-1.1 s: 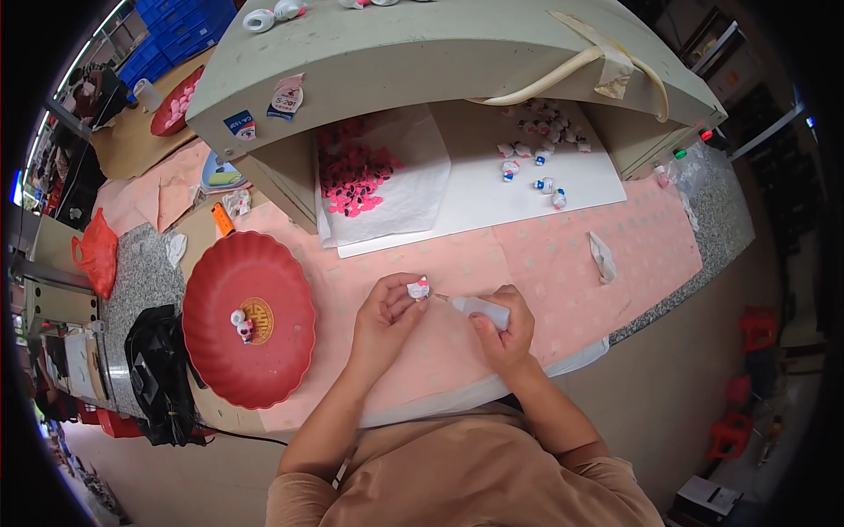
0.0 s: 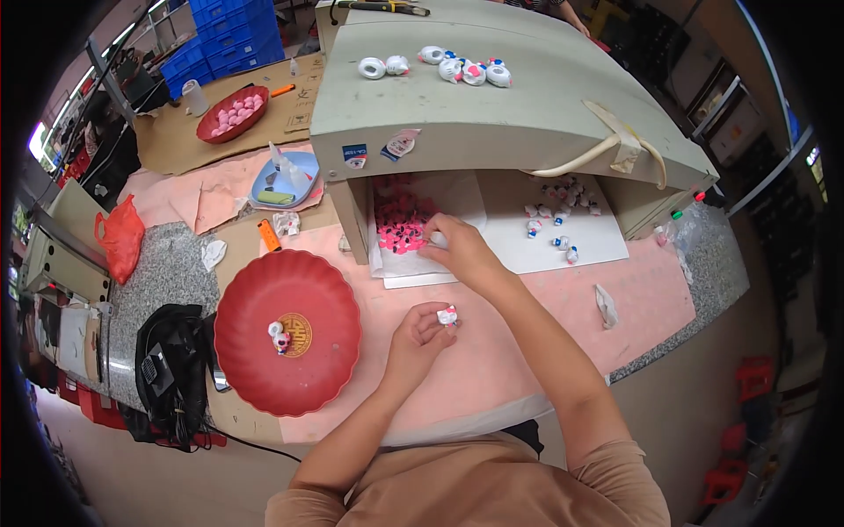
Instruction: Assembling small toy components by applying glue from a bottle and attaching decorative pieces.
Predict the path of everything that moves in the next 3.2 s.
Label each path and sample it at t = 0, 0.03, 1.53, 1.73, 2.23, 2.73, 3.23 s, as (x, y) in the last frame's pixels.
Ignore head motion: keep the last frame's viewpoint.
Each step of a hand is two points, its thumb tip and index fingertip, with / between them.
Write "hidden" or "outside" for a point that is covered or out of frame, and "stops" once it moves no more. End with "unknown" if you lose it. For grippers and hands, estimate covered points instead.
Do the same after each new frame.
small white toy figure with pink details: (447, 316) (446, 314) (453, 321) (456, 322) (460, 327) (315, 315) (258, 311)
translucent glue bottle: (439, 240) (433, 239) (493, 316) (491, 321) (493, 325) (552, 317) (552, 310)
left hand: (450, 331)/(445, 308) (449, 330)/(444, 306) (450, 330)/(452, 306) (451, 330)/(456, 310) (452, 333)/(459, 315) (341, 323)/(329, 298) (529, 238)/(531, 218)
right hand: (428, 250)/(437, 236) (424, 249)/(432, 233) (465, 328)/(479, 311) (463, 329)/(467, 311) (462, 336)/(466, 323) (536, 303)/(530, 303) (536, 315)/(543, 304)

